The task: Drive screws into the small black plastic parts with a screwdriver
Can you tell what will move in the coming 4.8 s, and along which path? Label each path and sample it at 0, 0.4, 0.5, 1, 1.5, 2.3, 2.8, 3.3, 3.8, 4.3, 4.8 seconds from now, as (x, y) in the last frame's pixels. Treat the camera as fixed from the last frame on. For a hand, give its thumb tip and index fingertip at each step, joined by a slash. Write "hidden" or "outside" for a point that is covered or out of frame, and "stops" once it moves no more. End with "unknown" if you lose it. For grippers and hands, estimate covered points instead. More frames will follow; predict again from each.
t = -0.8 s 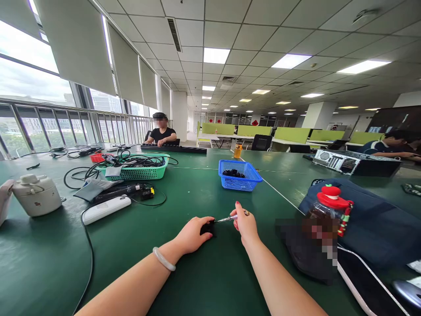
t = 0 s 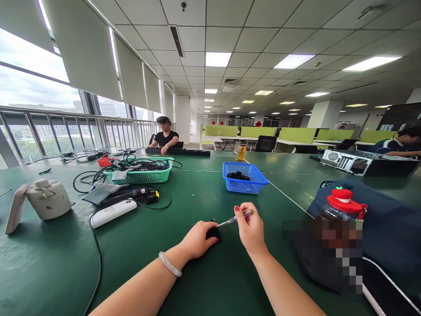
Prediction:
clear-handled screwdriver: (235, 219) (222, 221) (222, 219) (223, 216) (227, 221) (222, 219) (237, 212) (230, 217) (238, 219) (238, 222) (236, 224)
flat black plastic cover: hidden hidden hidden hidden hidden (211, 227) (198, 220) (194, 225) (191, 231) hidden hidden
left hand: (216, 240)/(219, 228) (216, 239)/(218, 233) (215, 239)/(217, 232) (215, 241)/(218, 231) (216, 241)/(219, 228) (216, 242)/(219, 227) (201, 222)/(203, 212) (207, 223)/(204, 215) (224, 238)/(221, 224) (221, 236)/(219, 220) (220, 237)/(218, 220)
right hand: (235, 206)/(239, 214) (215, 221)/(220, 223) (217, 220)/(219, 220) (225, 217)/(219, 206) (231, 214)/(227, 205) (223, 216)/(221, 211) (240, 208)/(242, 208) (230, 210)/(232, 212) (248, 206)/(250, 211) (255, 205)/(248, 212) (254, 205)/(247, 212)

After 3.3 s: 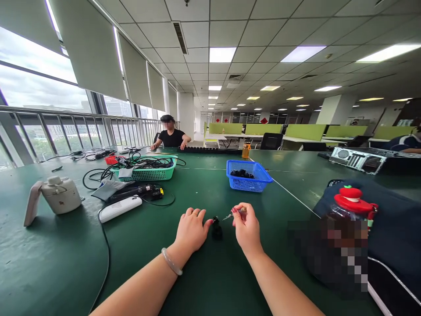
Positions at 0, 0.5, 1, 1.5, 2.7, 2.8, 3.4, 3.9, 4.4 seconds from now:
clear-handled screwdriver: (233, 215) (241, 217) (241, 220) (239, 222) stops
left hand: (210, 220)/(207, 213) (227, 235)/(224, 222) (224, 234)/(222, 218) stops
right hand: (233, 208)/(235, 210) (251, 204)/(254, 210) (258, 204)/(252, 211) (257, 203)/(250, 210) (253, 203)/(248, 211) stops

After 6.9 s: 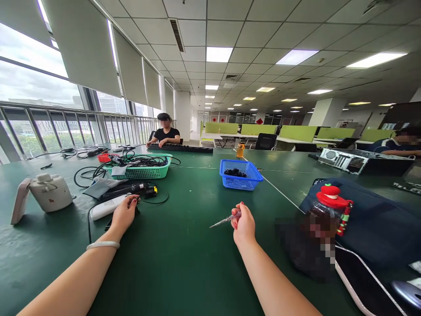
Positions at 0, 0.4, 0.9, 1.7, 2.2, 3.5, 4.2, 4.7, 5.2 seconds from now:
flat black plastic cover: (109, 226) (109, 226) (109, 226) (109, 226) (109, 226) (109, 226) (109, 226) (124, 213) (139, 201)
left hand: (136, 200)/(138, 197) (134, 204)/(137, 201) (130, 202)/(134, 201) (138, 205)/(138, 203) (140, 205)/(138, 202) (139, 205)/(143, 200) (139, 207)/(141, 203) (121, 220)/(125, 210) (139, 203)/(138, 193)

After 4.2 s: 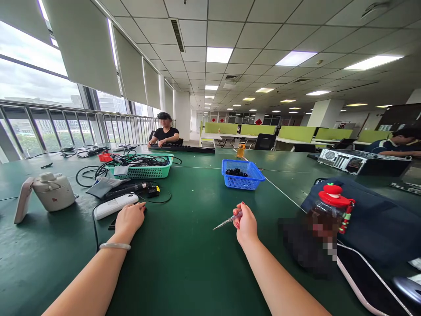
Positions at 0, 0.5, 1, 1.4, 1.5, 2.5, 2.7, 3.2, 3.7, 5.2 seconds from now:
clear-handled screwdriver: (230, 219) (230, 219) (230, 219) (230, 219) (230, 219) (229, 220) (229, 219) (231, 215) (224, 219) (206, 249)
small black plastic part: (144, 209) (141, 209) (145, 210) (145, 204) (145, 204) (144, 207) (143, 207) (200, 224) (211, 228) hidden
flat black plastic cover: (112, 225) (128, 212) (143, 200) (145, 200) (145, 200) hidden hidden hidden hidden hidden
left hand: (143, 206)/(144, 202) (124, 219)/(128, 209) (143, 202)/(141, 192) (145, 205)/(142, 195) (145, 205)/(142, 195) (146, 206)/(141, 198) (144, 205)/(140, 197) (200, 225)/(204, 217) (215, 230)/(221, 229) unknown
right hand: (241, 200)/(239, 208) (240, 200)/(238, 208) (241, 200)/(238, 208) (240, 200)/(238, 208) (240, 200)/(238, 208) (240, 200)/(238, 208) (241, 200)/(238, 207) (241, 199)/(239, 207) (216, 217)/(216, 225) (193, 244)/(205, 252)

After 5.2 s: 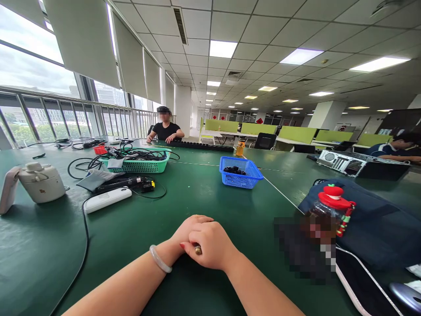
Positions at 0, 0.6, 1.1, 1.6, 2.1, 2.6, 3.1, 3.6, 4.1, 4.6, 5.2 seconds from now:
clear-handled screwdriver: (198, 248) (197, 249) (204, 237) (207, 234) (212, 231) (212, 231) (194, 257) (197, 255) (218, 219) (198, 250) (198, 250)
right hand: (184, 242)/(197, 251) (184, 242)/(195, 251) (194, 228)/(203, 242) (196, 225)/(205, 239) (203, 220)/(210, 236) (202, 221)/(211, 238) (182, 245)/(191, 252) (186, 244)/(193, 252) (224, 206)/(224, 225) (187, 239)/(195, 249) (185, 243)/(194, 249)

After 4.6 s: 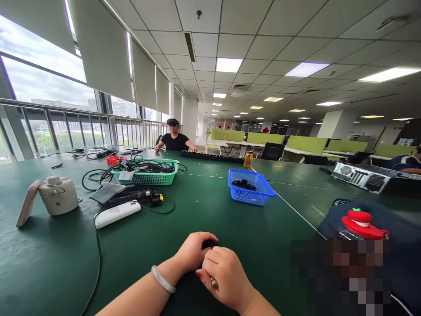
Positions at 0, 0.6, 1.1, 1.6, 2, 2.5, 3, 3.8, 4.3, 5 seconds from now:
clear-handled screwdriver: (213, 280) (214, 280) (216, 279) (215, 281) (218, 278) (227, 265) (219, 275) (223, 275) (216, 279) (219, 277)
right hand: (202, 267)/(209, 278) (200, 272)/(208, 278) (202, 269)/(210, 275) (200, 272)/(210, 278) (205, 270)/(214, 276) (218, 255)/(220, 268) (206, 264)/(214, 275) (210, 263)/(216, 275) (202, 268)/(211, 276) (206, 266)/(214, 276)

